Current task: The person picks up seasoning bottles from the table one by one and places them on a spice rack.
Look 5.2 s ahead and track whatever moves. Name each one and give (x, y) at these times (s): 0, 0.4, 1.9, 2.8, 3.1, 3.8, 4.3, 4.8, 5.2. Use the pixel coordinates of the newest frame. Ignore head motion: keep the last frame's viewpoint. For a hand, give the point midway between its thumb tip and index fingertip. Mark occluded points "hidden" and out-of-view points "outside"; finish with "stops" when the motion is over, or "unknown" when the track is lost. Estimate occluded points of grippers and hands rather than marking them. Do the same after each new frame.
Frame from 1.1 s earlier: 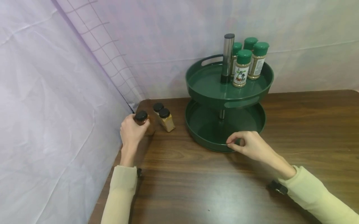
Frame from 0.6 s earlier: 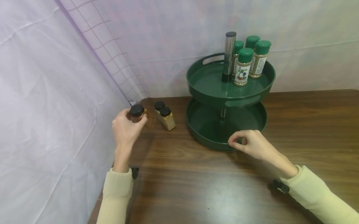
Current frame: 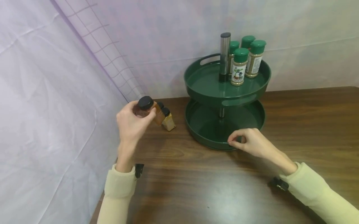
black-capped bottle of orange-brown spice: (153, 112) (173, 111) (197, 106) (202, 107) stops
left hand: (148, 107) (168, 104) (194, 100) (194, 102) (195, 101) (187, 92) (172, 92) (161, 101) (160, 110)

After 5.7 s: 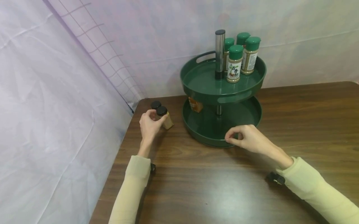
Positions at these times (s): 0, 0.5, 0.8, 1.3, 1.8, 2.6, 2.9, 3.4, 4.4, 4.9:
black-capped bottle of yellow spice: (165, 118) (165, 119) (163, 119) (160, 115) (169, 110) (190, 108) (193, 109) stops
left hand: (161, 113) (161, 113) (159, 112) (157, 108) (166, 103) (186, 101) (190, 103) (190, 106) (187, 105) (175, 100)

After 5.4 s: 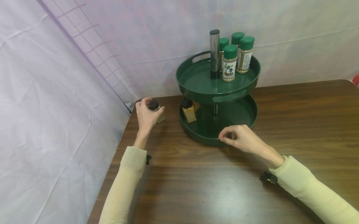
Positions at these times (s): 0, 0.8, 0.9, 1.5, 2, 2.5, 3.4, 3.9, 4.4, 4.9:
black-capped bottle of green herbs: (157, 113) (157, 112) (157, 112) (155, 113) (156, 109) (170, 109) (196, 115) (197, 117) (197, 118) hidden
left hand: (157, 103) (153, 106) (154, 106) (151, 106) (154, 102) (167, 101) (194, 109) stops

